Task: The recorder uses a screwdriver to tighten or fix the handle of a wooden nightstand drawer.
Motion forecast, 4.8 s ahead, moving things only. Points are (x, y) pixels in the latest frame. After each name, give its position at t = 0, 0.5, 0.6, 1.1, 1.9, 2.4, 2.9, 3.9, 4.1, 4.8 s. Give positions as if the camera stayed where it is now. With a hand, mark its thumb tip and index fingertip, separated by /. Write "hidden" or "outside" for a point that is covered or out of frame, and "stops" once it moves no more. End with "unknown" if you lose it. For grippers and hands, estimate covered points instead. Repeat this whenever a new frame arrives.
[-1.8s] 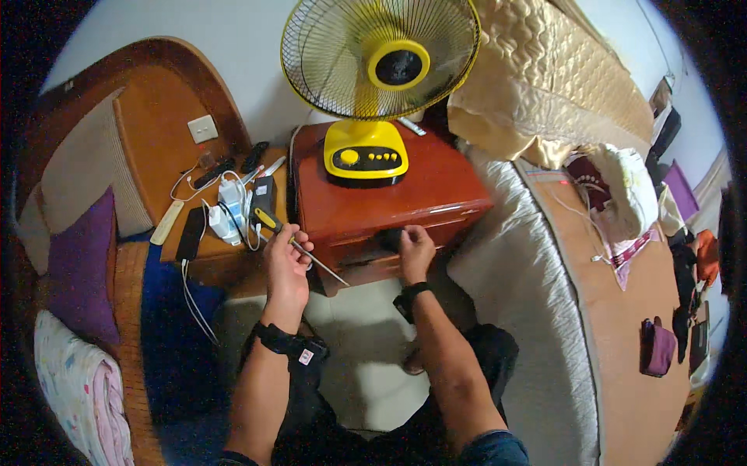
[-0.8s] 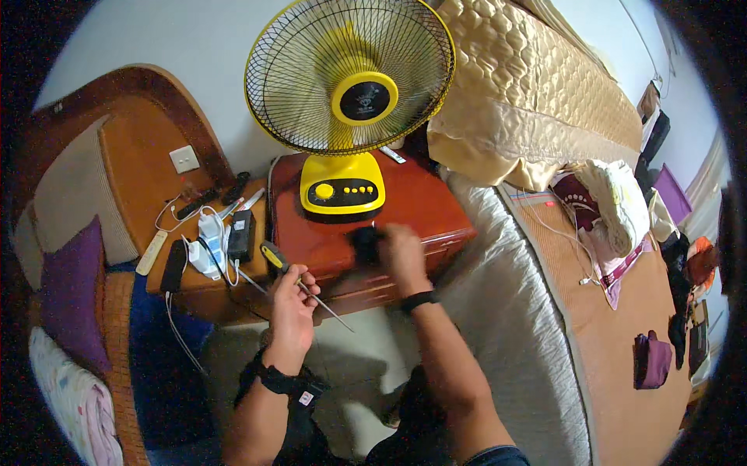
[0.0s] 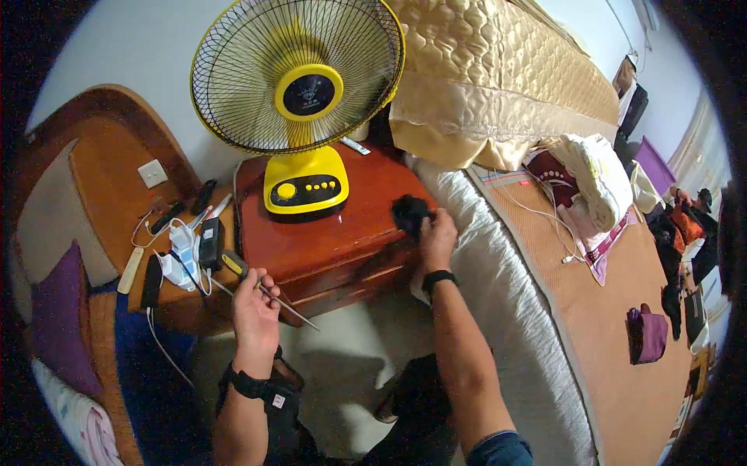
yellow and black screwdriver: (264, 289) (272, 285) (274, 284) (260, 286) (257, 289) (277, 285) (268, 285) (295, 278) stops
black cloth: (410, 214) (391, 253) (365, 273) (421, 244) (300, 282) (312, 276) (409, 240) (381, 262) (336, 287) (348, 273)
left hand: (251, 272)/(260, 274) (262, 266)/(269, 268) (264, 266)/(272, 269) (248, 269)/(257, 271) (246, 272)/(254, 274) (265, 266)/(272, 268) (263, 267)/(269, 270) (292, 264)/(297, 263) stops
right hand: (427, 216)/(432, 214) (391, 258)/(395, 253) (371, 272)/(371, 265) (437, 234)/(441, 232) (313, 275)/(316, 273) (326, 269)/(329, 267) (425, 231)/(426, 232) (399, 258)/(401, 257) (350, 281)/(351, 281) (356, 269)/(359, 269)

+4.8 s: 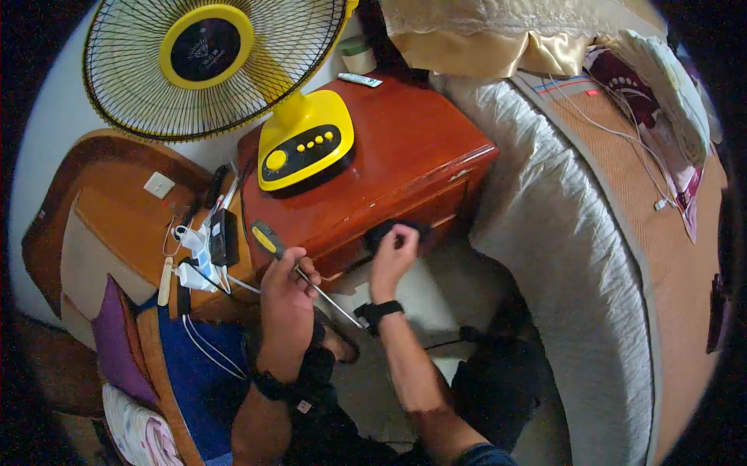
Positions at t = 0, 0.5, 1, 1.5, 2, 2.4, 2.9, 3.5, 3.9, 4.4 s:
yellow and black screwdriver: (300, 273) (276, 283) (290, 270) (284, 259) (272, 275) (264, 276) (246, 278) (241, 281) (253, 277) (248, 285)
black cloth: (384, 235) (417, 230) (364, 259) (459, 215) (366, 263) (331, 285) (324, 269) (316, 273) (319, 296) (393, 260)
left hand: (288, 258)/(297, 254) (257, 266)/(269, 263) (276, 253)/(286, 250) (273, 248)/(283, 246) (258, 260)/(267, 258) (251, 260)/(261, 257) (230, 264)/(240, 262) (226, 268)/(235, 266) (240, 261)/(250, 259) (241, 261)/(253, 259)
right hand: (394, 229)/(397, 228) (424, 226)/(426, 224) (376, 255)/(380, 250) (461, 216)/(462, 213) (374, 263)/(377, 258) (336, 282)/(340, 276) (338, 260)/(338, 257) (328, 269)/(330, 263) (330, 291)/(334, 286) (412, 253)/(408, 253)

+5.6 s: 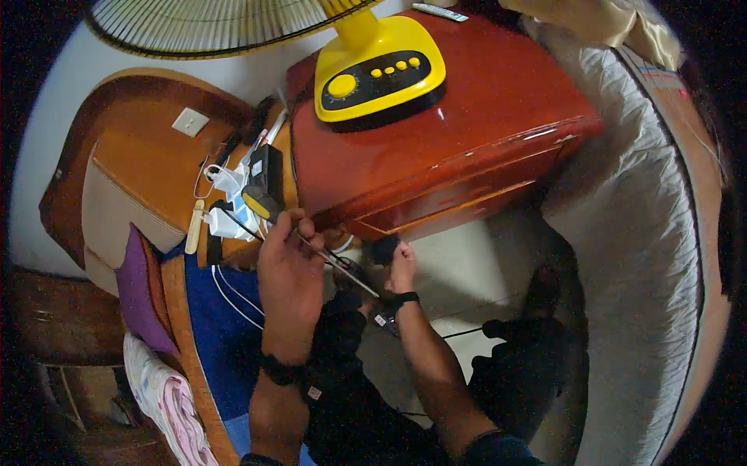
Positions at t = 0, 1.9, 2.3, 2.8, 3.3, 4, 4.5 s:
yellow and black screwdriver: (302, 239) (339, 247) (367, 234) (331, 231) (340, 216) (339, 224) (332, 221)
black cloth: (384, 249) (411, 243) (402, 244) (473, 216) (471, 216) (531, 180) (529, 196)
left hand: (281, 216)/(297, 214) (319, 221)/(337, 219) (349, 203)/(366, 203) (317, 208)/(331, 209) (344, 205)/(341, 198) (344, 211)/(337, 192) (339, 217)/(338, 195)
right hand: (398, 240)/(396, 238) (427, 234)/(418, 233) (420, 238)/(414, 238) (493, 206)/(489, 206) (488, 211)/(486, 210) (546, 178)/(547, 172) (533, 190)/(529, 184)

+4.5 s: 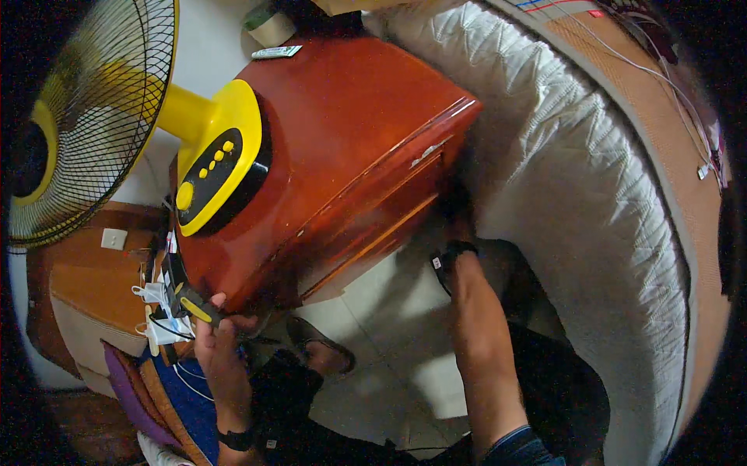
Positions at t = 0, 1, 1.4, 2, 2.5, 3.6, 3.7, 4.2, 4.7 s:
yellow and black screwdriver: (224, 324) (224, 319) (222, 318) (230, 313) (234, 335) (192, 329) (187, 331) (177, 336) (177, 335)
black cloth: (452, 200) (452, 207) (448, 205) (445, 204) (424, 167) (450, 155) (470, 140) (414, 143) (308, 240)
left hand: (226, 321)/(224, 297) (228, 317)/(225, 294) (227, 317)/(224, 295) (235, 312)/(231, 290) (233, 329)/(236, 306) (181, 320)/(190, 303) (175, 324)/(185, 305) (163, 329)/(175, 310) (160, 327)/(173, 309)
right hand: (453, 194)/(450, 188) (454, 199)/(448, 196) (451, 199)/(443, 197) (445, 197)/(437, 195) (441, 159)/(456, 151) (470, 137)/(475, 118) (492, 120)/(496, 99) (416, 158)/(413, 127) (323, 258)/(298, 230)

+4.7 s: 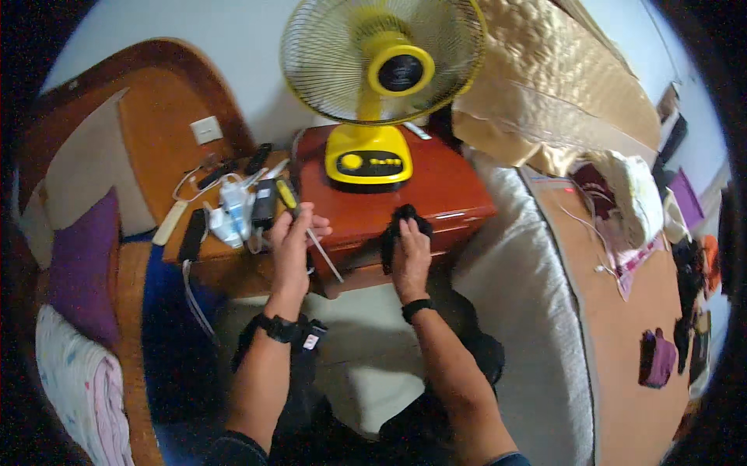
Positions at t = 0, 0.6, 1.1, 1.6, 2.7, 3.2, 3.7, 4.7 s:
yellow and black screwdriver: (303, 224) (251, 232) (246, 235) (251, 237) (274, 242) (281, 253) (273, 255) (300, 250)
black cloth: (403, 228) (325, 244) (353, 232) (356, 225) (351, 285) (334, 295) (328, 279) (348, 266)
left hand: (306, 208)/(311, 208) (248, 215)/(257, 213) (244, 216)/(253, 218) (248, 219)/(257, 222) (278, 225)/(282, 226) (283, 236)/(289, 236) (277, 237)/(281, 237) (301, 230)/(308, 233)
right hand: (401, 242)/(404, 221) (330, 261)/(319, 242) (368, 203)/(361, 199) (359, 203)/(352, 197) (360, 283)/(360, 284) (342, 288)/(342, 291) (336, 270)/(338, 272) (354, 251)/(362, 255)

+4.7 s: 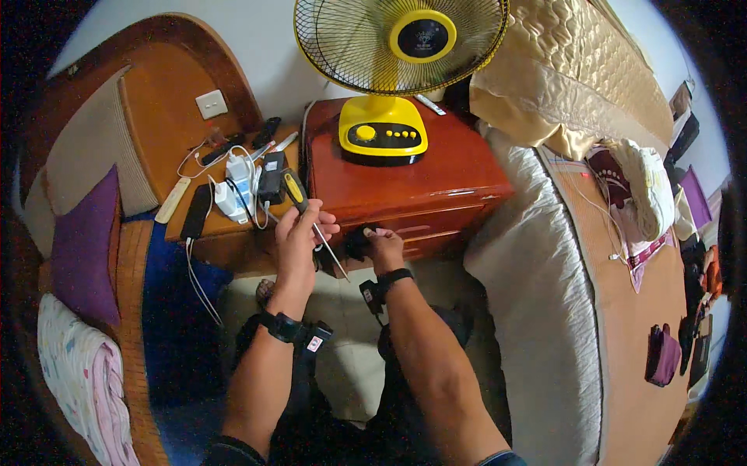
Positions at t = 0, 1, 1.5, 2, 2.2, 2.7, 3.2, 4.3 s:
yellow and black screwdriver: (312, 223) (333, 210) (303, 217) (306, 216) (303, 219) (302, 225) (300, 230) (308, 221)
black cloth: (360, 242) (396, 248) (400, 240) (398, 242) (424, 229) (414, 220) (412, 220) (472, 215)
left hand: (314, 201)/(320, 205) (332, 194)/(338, 195) (310, 197)/(316, 199) (307, 197)/(313, 199) (305, 199)/(311, 202) (307, 205)/(315, 208) (298, 212)/(303, 212) (308, 202)/(315, 203)
right hand: (366, 227)/(374, 231) (396, 234)/(394, 235) (416, 228)/(413, 228) (407, 238)/(408, 235) (441, 216)/(439, 217) (435, 207)/(433, 210) (434, 203)/(431, 203) (483, 204)/(483, 205)

